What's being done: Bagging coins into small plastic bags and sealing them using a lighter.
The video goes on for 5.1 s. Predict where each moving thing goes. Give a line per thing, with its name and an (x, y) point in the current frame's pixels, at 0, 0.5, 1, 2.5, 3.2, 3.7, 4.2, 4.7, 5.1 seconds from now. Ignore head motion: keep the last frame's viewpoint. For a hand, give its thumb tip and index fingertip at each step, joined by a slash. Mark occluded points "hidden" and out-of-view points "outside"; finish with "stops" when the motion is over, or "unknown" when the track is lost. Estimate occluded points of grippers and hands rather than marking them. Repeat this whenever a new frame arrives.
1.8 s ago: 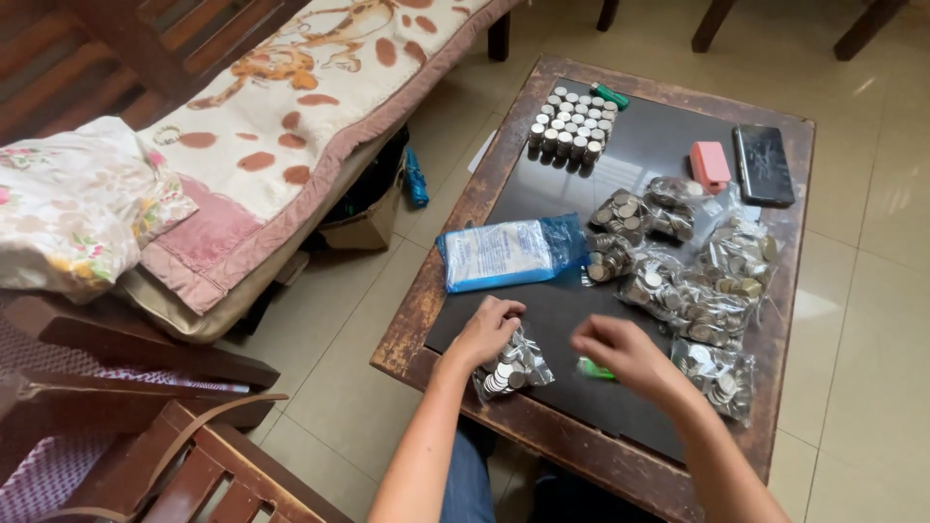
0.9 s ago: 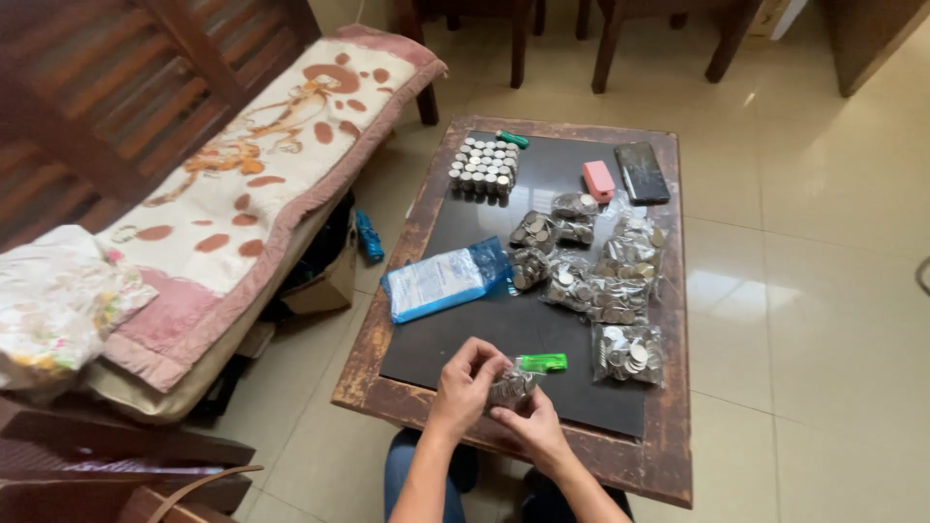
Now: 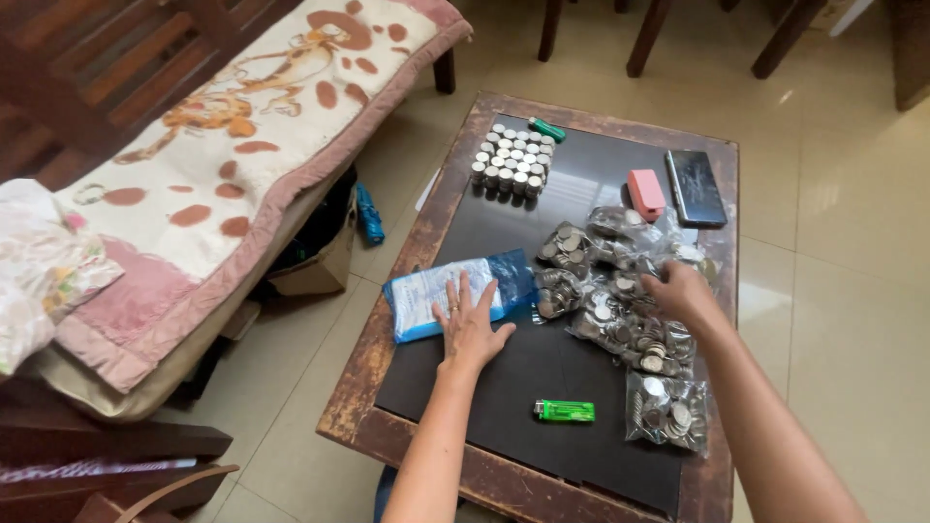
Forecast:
blue pack of plastic bags: (458, 295) (453, 356) (467, 363) (449, 360) (454, 368) (457, 381) stops
bright green lighter: (564, 411) (564, 411) (553, 407) (602, 420) stops
clear plastic bag: hidden hidden hidden (484, 369) (521, 477) (704, 457) outside outside outside
left hand: (514, 327)/(494, 283) (497, 392)/(488, 367) (511, 380)/(497, 336) (481, 420)/(462, 378) (479, 414)/(450, 378) (455, 470)/(558, 483) outside outside outside
right hand: (631, 283)/(650, 285) (525, 370)/(520, 348) (546, 413)/(554, 374) (483, 391)/(495, 363) outside outside outside outside outside

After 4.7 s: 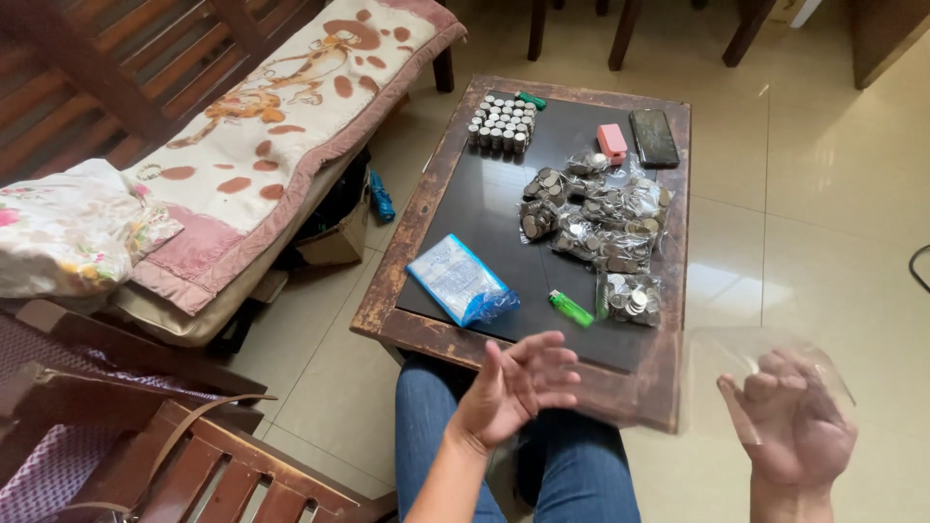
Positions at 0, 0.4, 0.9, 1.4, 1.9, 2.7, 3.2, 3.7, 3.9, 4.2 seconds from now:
blue pack of plastic bags: (461, 282) (461, 282) (461, 282) (461, 282) (461, 282) (461, 282) (461, 282) (486, 265) (489, 256) (495, 227)
clear plastic bag: (741, 375) (736, 361) (705, 356) (513, 338) (524, 279) (422, 165) (376, 143) (265, 185) (286, 140) (251, 46)
left hand: (489, 342)/(562, 340) (571, 381)/(589, 354) (582, 364)/(596, 355) (505, 309)/(490, 329) (536, 287)/(509, 284) (391, 144)/(415, 139) (349, 136)/(370, 126) (240, 180)/(255, 171) (246, 132)/(253, 120) (224, 47)/(239, 27)
right hand: (815, 367)/(810, 385) (798, 345)/(801, 351) (772, 340)/(774, 335) (674, 293)/(685, 279) (547, 280)/(548, 275) (456, 175)/(439, 179) (437, 182)/(436, 165) (487, 286)/(495, 259) (472, 329)/(499, 265) (513, 296)/(509, 261)

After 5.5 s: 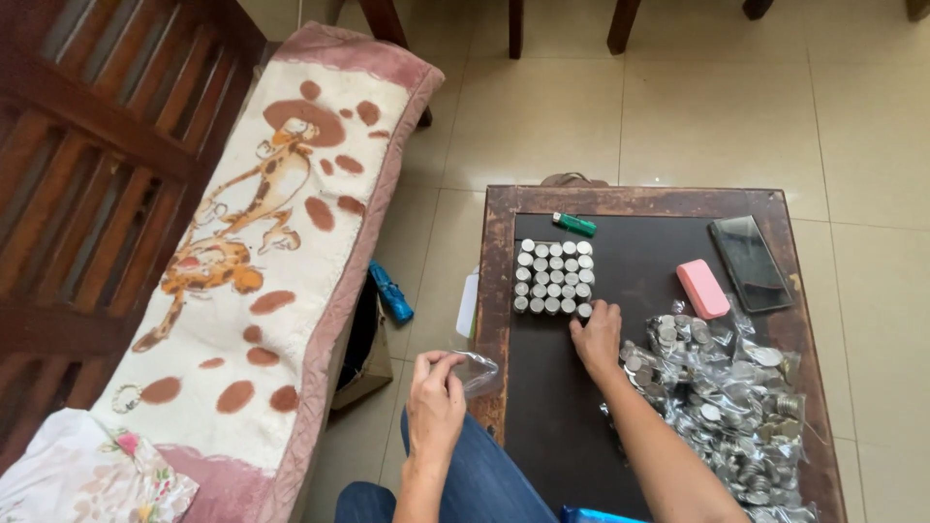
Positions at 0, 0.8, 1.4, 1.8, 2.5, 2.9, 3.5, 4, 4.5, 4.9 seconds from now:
clear plastic bag: (472, 373) (500, 365) (506, 354) (520, 358) (523, 358) (512, 359) stops
stack of silver coins: (584, 311) (576, 333) (556, 378) hidden hidden hidden hidden hidden hidden hidden
left hand: (447, 376)/(463, 359) (502, 370)/(513, 353) (547, 374)/(550, 343) (507, 374)/(512, 339) (517, 376)/(518, 338) (503, 383)/(508, 344) (493, 382)/(500, 345) (492, 389)/(499, 351) (497, 390)/(501, 349) (505, 388)/(506, 347)
right hand: (574, 318)/(592, 304) (586, 316)/(587, 311) (557, 352)/(546, 352) (562, 375)/(563, 344) (538, 364)/(528, 342) (569, 329)/(586, 312) (575, 335)/(565, 325) (557, 329)/(562, 337) (539, 371)/(555, 365) (551, 345)/(535, 327)

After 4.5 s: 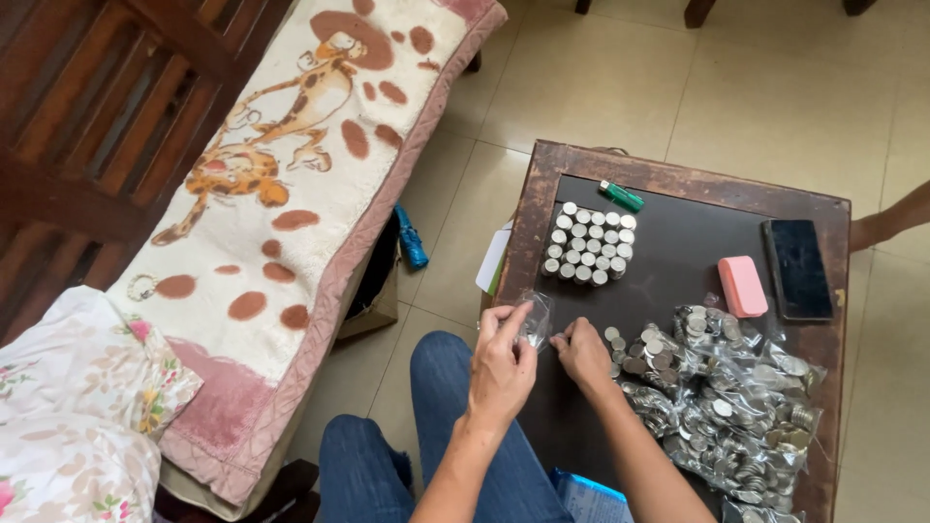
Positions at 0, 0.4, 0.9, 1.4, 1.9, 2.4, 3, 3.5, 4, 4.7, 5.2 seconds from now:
right hand: (553, 338)/(570, 334) (586, 308)/(571, 288) (621, 321)/(613, 316) (608, 362)/(613, 341) (590, 354)/(599, 343) (594, 350)/(594, 341) (608, 418)/(604, 390) (588, 342)/(604, 337) (604, 421)/(601, 404) (618, 401)/(619, 401) (627, 391)/(619, 396)

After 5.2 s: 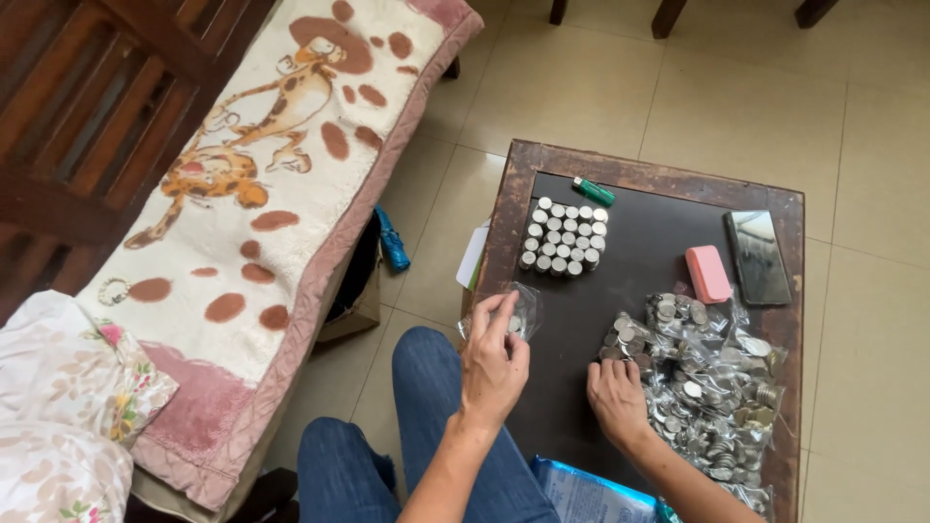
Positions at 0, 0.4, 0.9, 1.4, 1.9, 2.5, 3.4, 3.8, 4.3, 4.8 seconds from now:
clear plastic bag: (522, 311) (522, 313) (519, 311) (524, 313) (505, 310) (504, 306) (536, 299) (547, 307) (532, 315) (525, 321)
stack of silver coins: (574, 269) (574, 269) (574, 269) (574, 269) (571, 273) (564, 301) (582, 317) hidden hidden hidden
left hand: (509, 334)/(516, 293) (510, 333)/(516, 293) (509, 338)/(516, 291) (515, 340)/(520, 293) (492, 333)/(499, 290) (493, 327)/(500, 286) (520, 316)/(534, 282) (529, 328)/(547, 286) (501, 324)/(521, 285) (496, 327)/(521, 314)
right hand: (606, 376)/(599, 381) (595, 370)/(591, 379) (599, 364)/(598, 345) (551, 313)/(554, 296) (565, 283)/(579, 276) (557, 308)/(571, 294) (572, 322)/(569, 306) (544, 321)/(537, 265) (567, 288)/(567, 281) (547, 279)/(564, 271)

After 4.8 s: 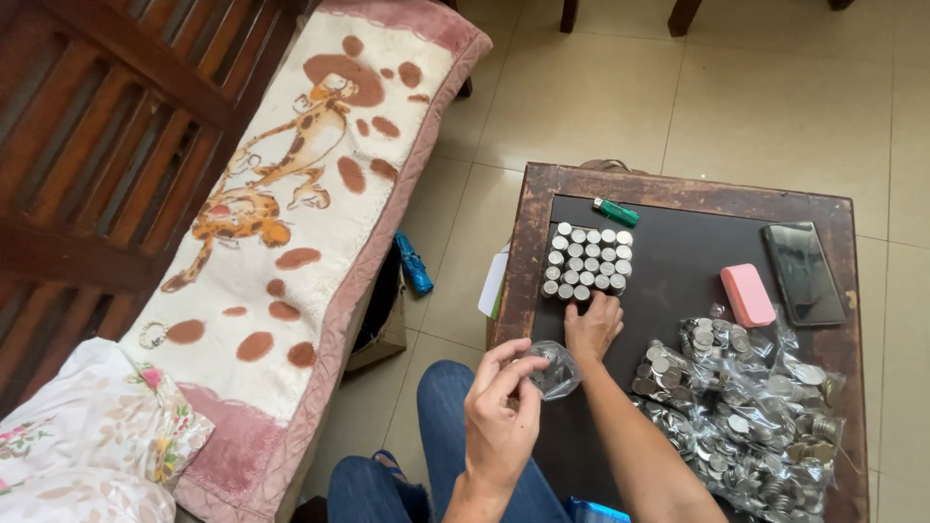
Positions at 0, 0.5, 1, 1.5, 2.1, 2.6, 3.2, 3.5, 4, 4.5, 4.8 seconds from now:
stack of silver coins: (581, 295) (585, 345) (582, 354) (577, 370) hidden hidden hidden hidden hidden hidden hidden
stack of silver coins: (565, 292) (565, 292) (565, 292) (565, 292) (565, 292) (562, 295) (576, 317) (584, 328) (599, 350) (570, 379) hidden
left hand: (520, 377)/(545, 363) (524, 370)/(543, 341) (539, 377)/(546, 338) (553, 390)/(558, 339) (520, 380)/(533, 336) (517, 376)/(527, 335) (520, 379)/(532, 338) (522, 382)/(535, 339) (527, 382)/(539, 338) (554, 384)/(557, 333) (526, 383)/(531, 331)
right hand: (574, 304)/(592, 294) (574, 351)/(594, 332) (571, 346)/(575, 342) (577, 382)/(562, 328) (567, 308)/(576, 295) (555, 305)/(575, 298) (554, 345)/(561, 307) (558, 342)/(560, 337) (597, 338)/(595, 324) (572, 364)/(551, 342) (584, 297)/(564, 306)

